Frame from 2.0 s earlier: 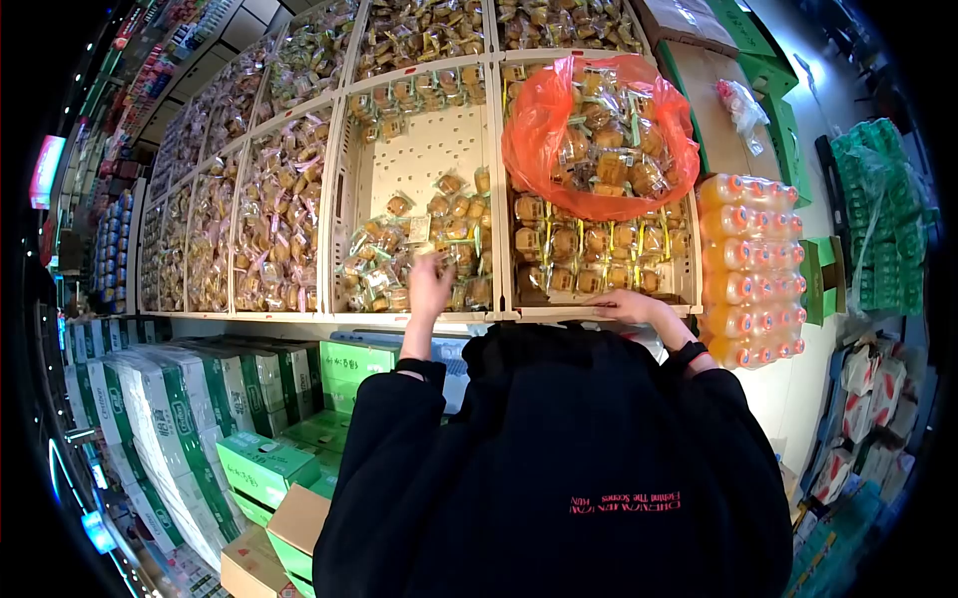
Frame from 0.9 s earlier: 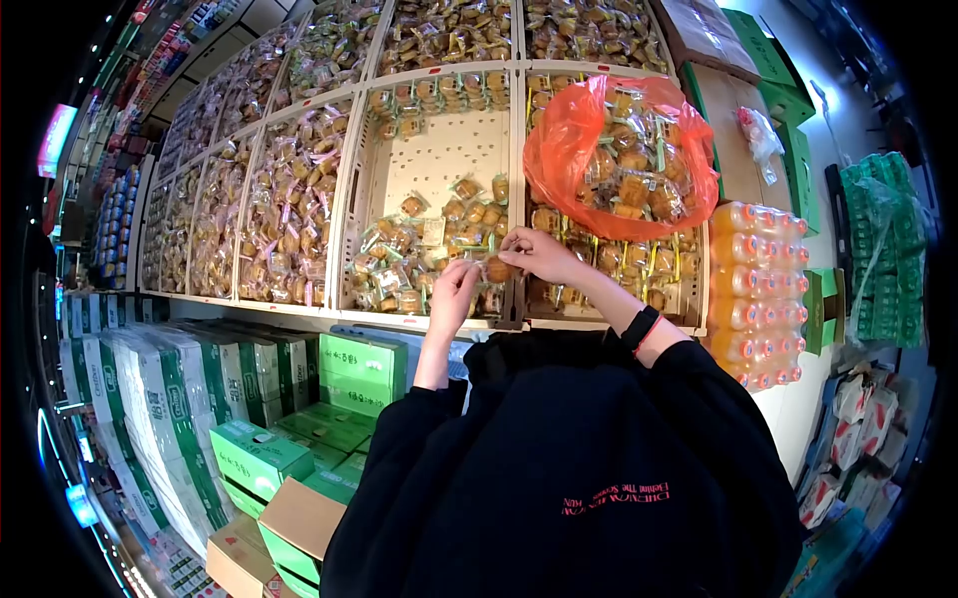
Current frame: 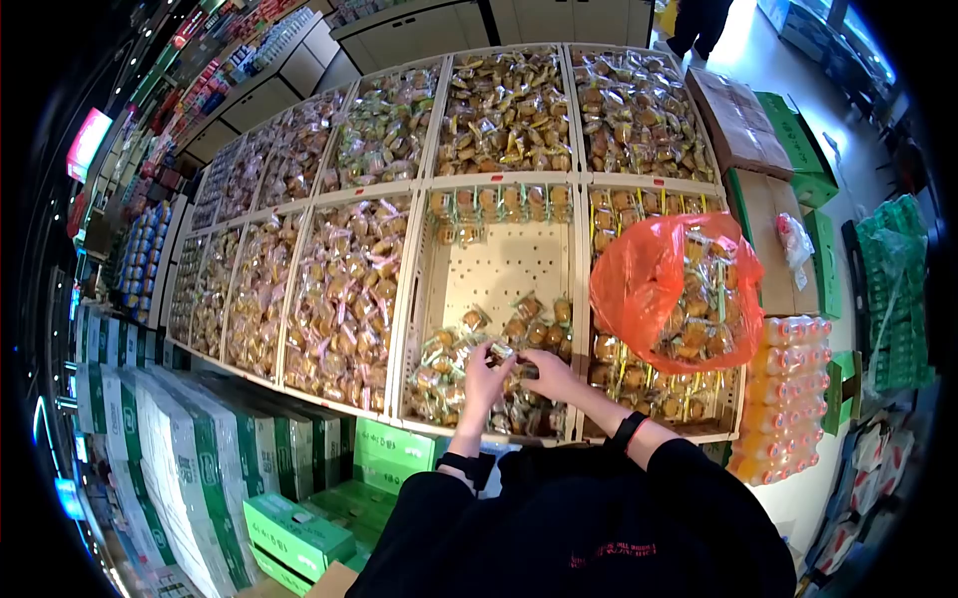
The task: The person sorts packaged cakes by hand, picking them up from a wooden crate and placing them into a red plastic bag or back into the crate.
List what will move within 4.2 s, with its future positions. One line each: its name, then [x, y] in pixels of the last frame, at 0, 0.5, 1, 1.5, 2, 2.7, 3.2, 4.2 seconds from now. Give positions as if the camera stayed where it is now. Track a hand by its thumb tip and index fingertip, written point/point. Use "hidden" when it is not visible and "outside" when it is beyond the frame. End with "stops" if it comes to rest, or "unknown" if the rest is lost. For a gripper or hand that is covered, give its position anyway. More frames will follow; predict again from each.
wrapped cake with green trim: [501, 356] [488, 229] [490, 229] [496, 234] stops
wrapped cake with green trim: hidden hidden hidden hidden [536, 372] [548, 392] [546, 394] [546, 401]
left hand: [513, 354]/[494, 340] [496, 240]/[494, 222] [495, 241]/[492, 223] [525, 371]/[518, 346] [541, 380]/[525, 355] [549, 375]/[527, 365] [529, 375]/[520, 374] [510, 408]/[499, 388]
right hand: [521, 376]/[522, 358] [547, 352]/[550, 348] [543, 362]/[546, 356] [537, 380]/[539, 350] [545, 372]/[539, 363] [562, 402]/[556, 391] [556, 394]/[551, 385] [556, 400]/[550, 378]

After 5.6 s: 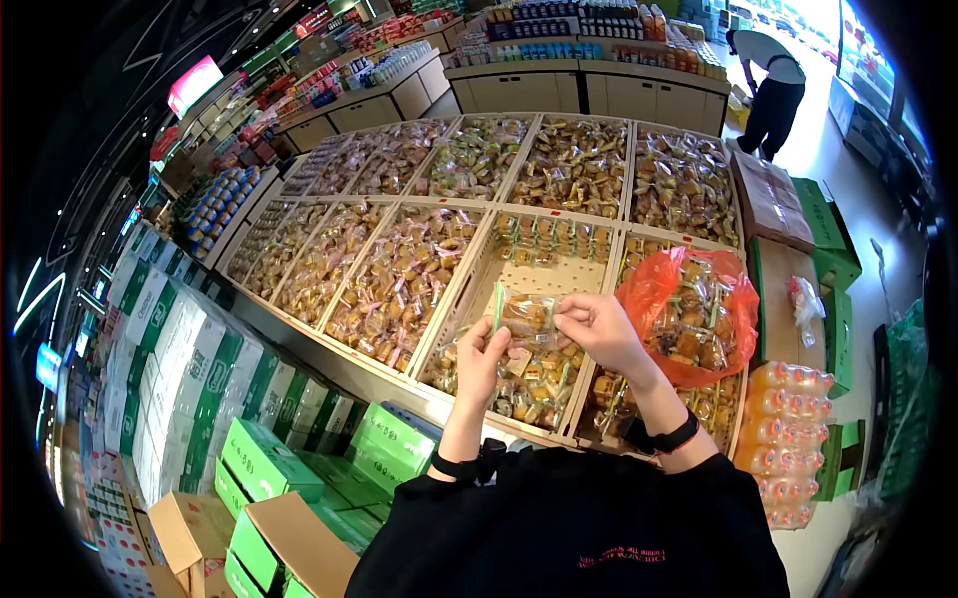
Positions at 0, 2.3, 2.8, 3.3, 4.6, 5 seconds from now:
wrapped cake with green trim: hidden hidden hidden hidden [560, 341] [581, 333]
left hand: [507, 324]/[513, 317] [567, 268]/[565, 258] unknown
right hand: [556, 316]/[554, 318] [575, 359]/[573, 358] unknown

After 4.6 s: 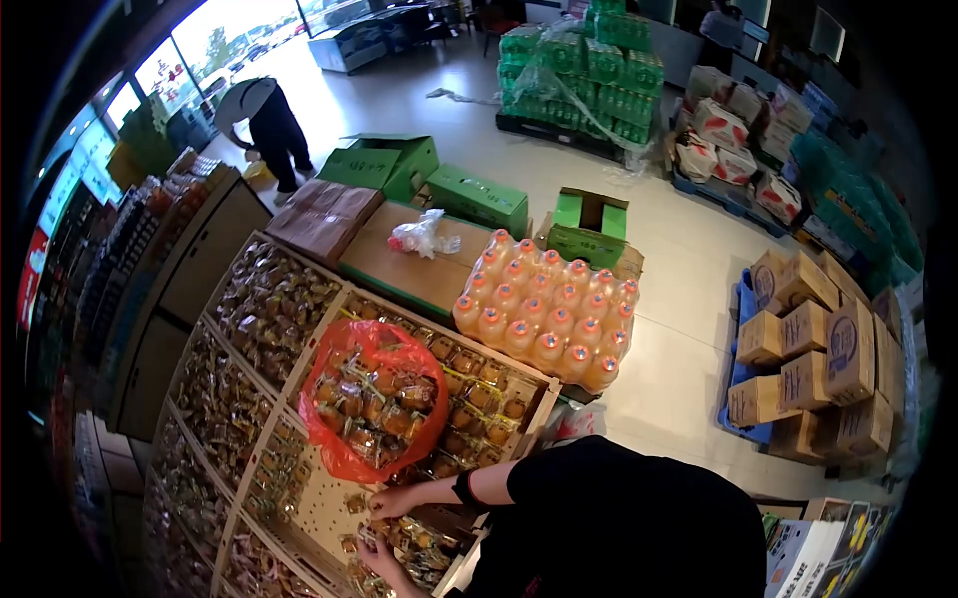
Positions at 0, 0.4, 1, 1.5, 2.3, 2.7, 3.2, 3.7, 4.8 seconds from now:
wrapped cake with green trim: [368, 528] [357, 534] [360, 559] [358, 557] [328, 526] [307, 459] [305, 457] hidden [309, 456]
left hand: [374, 530]/[359, 526] [355, 543]/[368, 553] [344, 575]/[357, 572] [361, 556]/[348, 556] [336, 524]/[313, 523] [313, 459]/[302, 457] [314, 457]/[303, 451] [328, 458]/[305, 450] [385, 532]/[364, 531]
right hand: [371, 516]/[378, 507] [346, 518]/[350, 511] [354, 535]/[353, 530] [379, 556]/[372, 548] [400, 524]/[392, 513] [394, 516]/[393, 511] [394, 511]/[395, 507] [394, 512]/[396, 508] [387, 526]/[382, 514]

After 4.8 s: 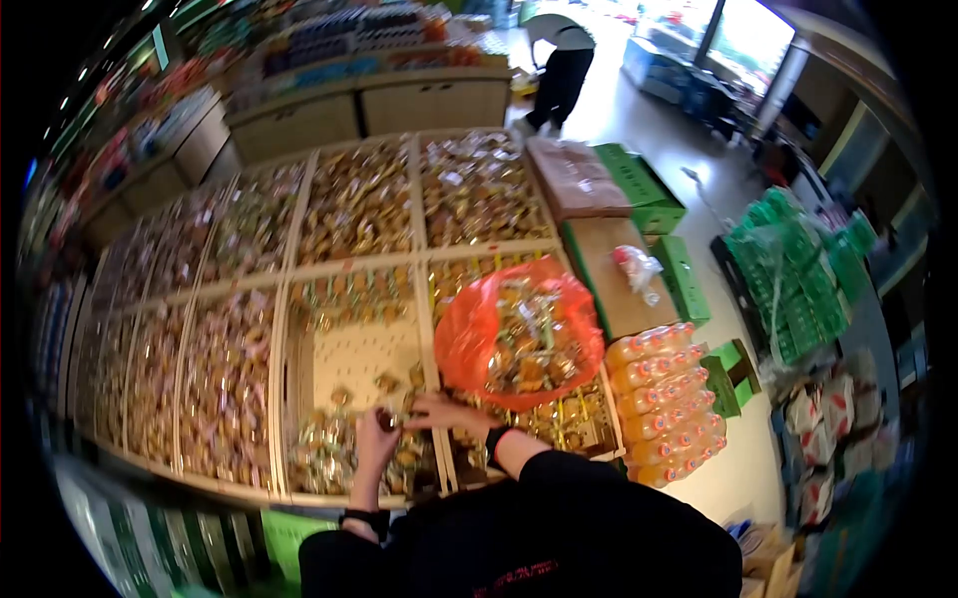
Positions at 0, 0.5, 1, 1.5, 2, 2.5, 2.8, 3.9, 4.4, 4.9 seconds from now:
wrapped cake with green trim: [388, 420] [385, 425] [387, 433] [406, 444] [398, 431] [410, 414] [380, 361] [409, 309] stops
left hand: [401, 425]/[385, 407] [393, 435]/[374, 408] [371, 430]/[389, 418] [391, 440]/[399, 436] [400, 437]/[393, 429] [407, 431]/[406, 398] [384, 366]/[374, 343] [409, 331]/[409, 306] [384, 332]/[380, 307] [350, 332]/[338, 312]
right hand: [407, 422]/[408, 410] [394, 411]/[398, 410] [412, 401]/[412, 406] [411, 438]/[405, 424] [406, 434]/[402, 415] [414, 420]/[418, 410] [405, 406]/[407, 396] [411, 415]/[410, 410] stops

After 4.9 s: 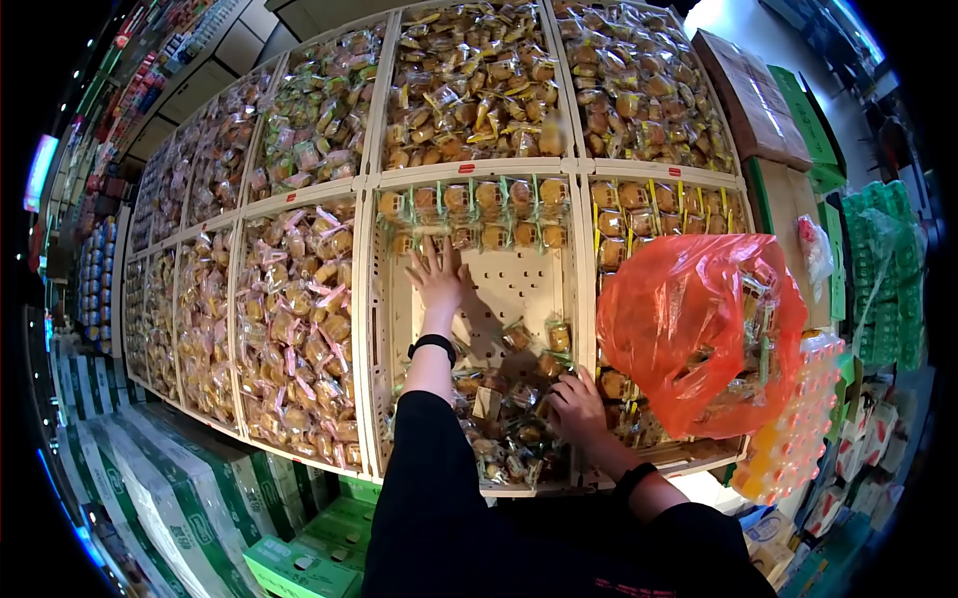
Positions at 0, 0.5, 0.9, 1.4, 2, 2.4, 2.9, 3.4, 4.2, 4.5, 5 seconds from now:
wrapped cake with green trim: [515, 338] [515, 338] [515, 338] [521, 347] [525, 424] [527, 426] [504, 417] [418, 261] [407, 244] stops
left hand: [464, 260]/[447, 232] [455, 266]/[424, 237] [490, 314]/[474, 281] [526, 359]/[525, 336] [506, 436]/[498, 435] [498, 424]/[494, 419] [501, 403]/[497, 393] [415, 268]/[414, 242] [423, 273]/[407, 238] [460, 340]/[436, 316] [468, 353]/[444, 336]
right hand: [554, 404]/[553, 394] [556, 403]/[553, 396] [555, 404]/[555, 396] [547, 408]/[552, 387] [542, 412]/[550, 410] [555, 421]/[564, 423] [533, 442]/[538, 431] [558, 403]/[557, 396] [561, 404]/[561, 398] [562, 407]/[559, 402] [557, 413]/[556, 407]

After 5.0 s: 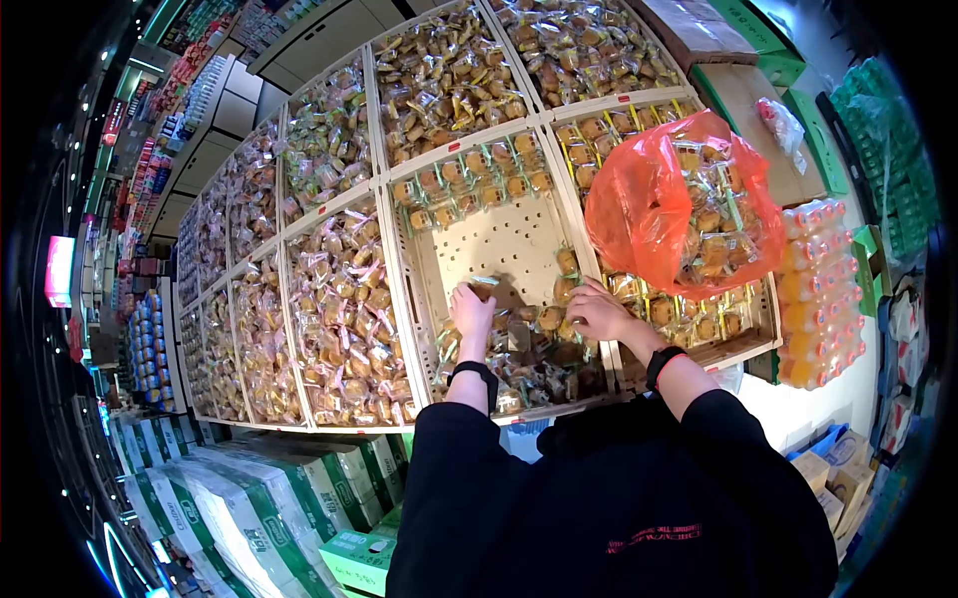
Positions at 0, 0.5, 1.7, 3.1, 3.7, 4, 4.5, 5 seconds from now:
wrapped cake with green trim: [482, 289] [528, 301] [440, 206] stops
wrapped cake with green trim: hidden hidden hidden [554, 320] [563, 331] [551, 347] [551, 338] [563, 344]
left hand: [491, 294]/[467, 283] [527, 316]/[524, 313] [440, 214]/[437, 199] [567, 331]/[549, 303] [555, 359]/[569, 338] [540, 378]/[553, 357] [535, 349]/[537, 338] [548, 354]/[550, 343]
right hand: [576, 323]/[575, 317] [534, 295]/[531, 297] [565, 293]/[570, 291] [564, 295]/[568, 295] [569, 307]/[564, 313] [563, 334]/[561, 332] [569, 318]/[571, 315] [576, 329]/[579, 326]

